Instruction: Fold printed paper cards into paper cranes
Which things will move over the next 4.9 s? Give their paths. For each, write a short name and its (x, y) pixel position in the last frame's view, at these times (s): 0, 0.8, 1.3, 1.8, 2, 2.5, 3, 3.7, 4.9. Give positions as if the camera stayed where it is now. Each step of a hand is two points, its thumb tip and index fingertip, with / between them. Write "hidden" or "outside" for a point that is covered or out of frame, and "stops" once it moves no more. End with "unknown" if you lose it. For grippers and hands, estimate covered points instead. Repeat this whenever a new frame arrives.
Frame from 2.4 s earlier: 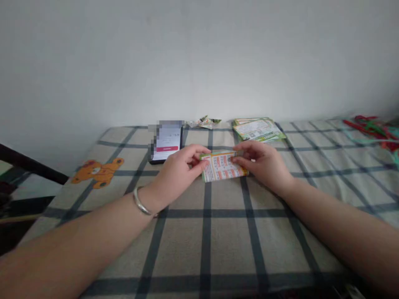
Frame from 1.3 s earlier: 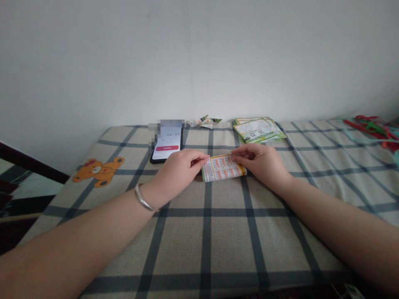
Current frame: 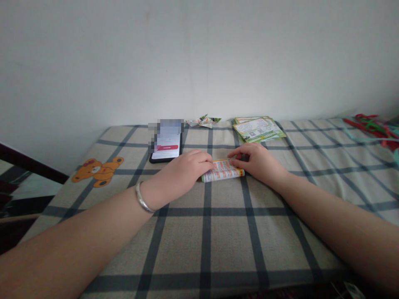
left hand: (207, 168)/(215, 170) (199, 184)/(214, 175) (199, 193)/(213, 185) (199, 192)/(216, 189) (200, 191)/(217, 189) (199, 188)/(213, 188) (195, 188)/(211, 190) (194, 186)/(208, 192) (204, 192)/(204, 186)
right hand: (232, 161)/(228, 159) (229, 171)/(222, 171) (224, 183)/(218, 184) (225, 184)/(222, 185) (227, 186)/(219, 186) (226, 187)/(218, 187) (230, 186)/(228, 190) (243, 183)/(237, 189) (247, 181)/(243, 184)

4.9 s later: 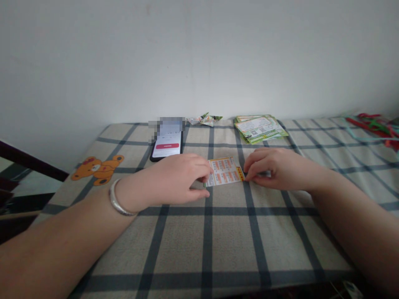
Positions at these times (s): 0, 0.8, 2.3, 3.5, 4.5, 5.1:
white and orange printed paper card: (223, 172) (225, 166) (231, 171) (232, 171) (230, 167) (230, 167)
left hand: (207, 190)/(206, 184) (210, 176)/(216, 174) (212, 182)/(221, 177) (212, 178)/(224, 175) (211, 177)/(223, 175) (211, 175)/(221, 172)
right hand: (253, 179)/(249, 183) (243, 175)/(242, 175) (256, 183)/(239, 183) (235, 169)/(232, 169) (241, 175)/(229, 175) (240, 175)/(229, 173)

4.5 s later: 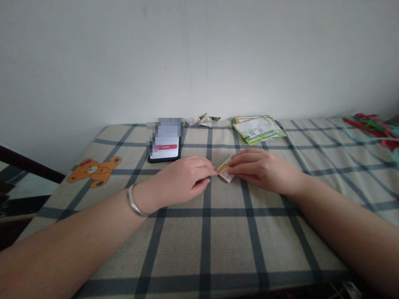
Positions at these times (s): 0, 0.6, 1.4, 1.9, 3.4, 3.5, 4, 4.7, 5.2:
left hand: (209, 178)/(220, 177) (209, 177)/(219, 174) (209, 180)/(219, 172) (210, 185)/(219, 172) (207, 178)/(218, 165) (207, 178)/(218, 165) (207, 175)/(216, 171) (212, 185)/(223, 179) (211, 183)/(223, 181)
right hand: (238, 177)/(226, 176) (237, 176)/(226, 174) (237, 172)/(226, 172) (235, 174)/(226, 163) (231, 176)/(220, 164) (231, 176)/(220, 163) (230, 175)/(221, 162) (241, 178)/(228, 169) (239, 178)/(227, 174)

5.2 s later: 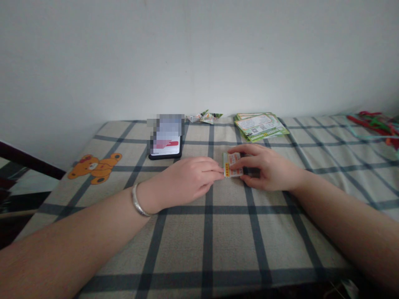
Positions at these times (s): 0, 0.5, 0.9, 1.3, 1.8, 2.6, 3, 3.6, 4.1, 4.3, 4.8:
left hand: (214, 181)/(226, 179) (213, 180)/(226, 177) (213, 181)/(226, 178) (212, 181)/(226, 176) (213, 181)/(227, 177) (213, 181)/(229, 176) (218, 184)/(229, 176) (222, 190)/(228, 180) stops
right hand: (243, 176)/(230, 171) (243, 177)/(231, 175) (243, 176)/(230, 176) (243, 175)/(230, 175) (244, 176)/(235, 161) (242, 176)/(228, 163) (245, 174)/(237, 174) (246, 176)/(238, 178) (250, 177)/(242, 181) (248, 176)/(241, 179) (246, 172)/(235, 171)

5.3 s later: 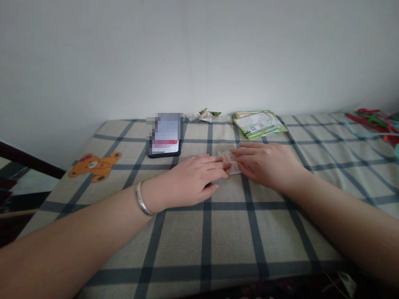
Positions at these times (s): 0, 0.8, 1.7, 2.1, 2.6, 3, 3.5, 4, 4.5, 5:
white and orange printed paper card: (229, 163) (229, 163) (229, 164) (228, 163) (231, 157) (232, 157) (224, 157) (229, 161) (222, 160) (220, 161)
left hand: (219, 186)/(228, 179) (218, 186)/(229, 177) (211, 177)/(223, 179) (211, 174)/(216, 176) (208, 167)/(218, 158) (209, 166)/(218, 155) (211, 161)/(222, 149) (217, 174)/(225, 167) (213, 167)/(220, 159) (207, 160)/(210, 159)
right hand: (239, 164)/(235, 162) (234, 164)/(234, 156) (244, 167)/(232, 148) (237, 173)/(225, 150) (235, 160)/(229, 139) (237, 149)/(235, 147) (236, 154)/(237, 153) (239, 155)/(231, 148) (232, 167)/(225, 165) (235, 172)/(226, 175)

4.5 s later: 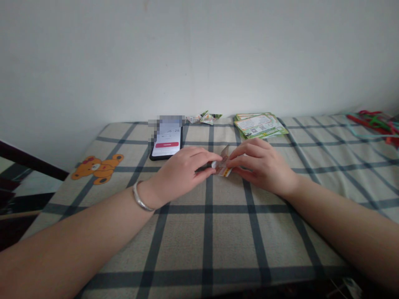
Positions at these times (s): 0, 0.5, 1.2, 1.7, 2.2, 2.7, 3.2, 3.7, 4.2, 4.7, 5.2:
left hand: (214, 169)/(221, 161) (208, 163)/(211, 162) (214, 177)/(223, 179) (216, 182)/(224, 182) (216, 182)/(224, 182) (215, 183)/(224, 182) (216, 185)/(227, 178) (215, 182)/(226, 177) (213, 178)/(224, 171) (214, 181)/(225, 175) (215, 181)/(225, 173)
right hand: (233, 170)/(226, 167) (236, 174)/(227, 178) (238, 176)/(231, 177) (236, 165)/(233, 163) (236, 167)/(233, 169) (236, 169)/(227, 166) (235, 168)/(226, 167) stops

